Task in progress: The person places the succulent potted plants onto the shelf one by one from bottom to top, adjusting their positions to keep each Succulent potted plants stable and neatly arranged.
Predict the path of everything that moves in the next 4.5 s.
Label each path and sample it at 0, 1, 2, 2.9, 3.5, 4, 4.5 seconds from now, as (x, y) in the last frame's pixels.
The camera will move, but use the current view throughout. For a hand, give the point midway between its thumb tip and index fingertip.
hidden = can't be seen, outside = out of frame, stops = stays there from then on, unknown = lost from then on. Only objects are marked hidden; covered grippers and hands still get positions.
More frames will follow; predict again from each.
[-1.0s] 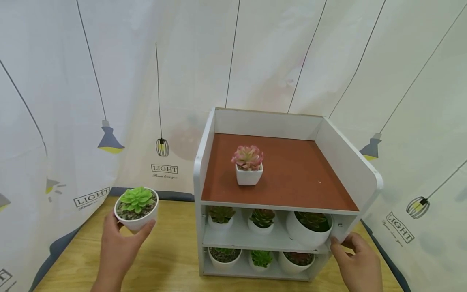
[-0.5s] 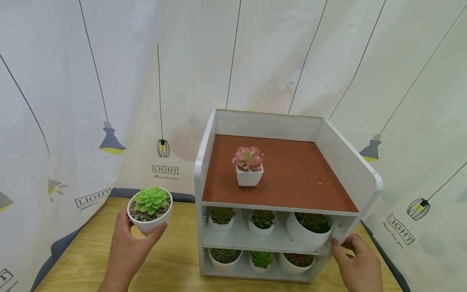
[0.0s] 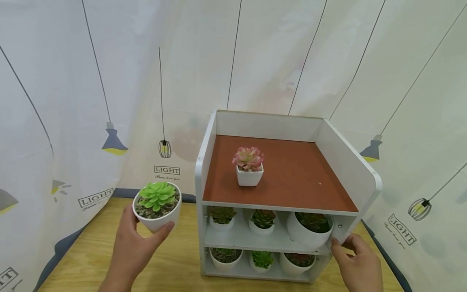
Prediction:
bright green succulent in round white pot: (158, 208) (168, 211) (190, 212) (225, 202) (256, 185) (284, 177) (305, 173)
left hand: (164, 205) (175, 210) (197, 211) (231, 200) (261, 191) (284, 180) (302, 177)

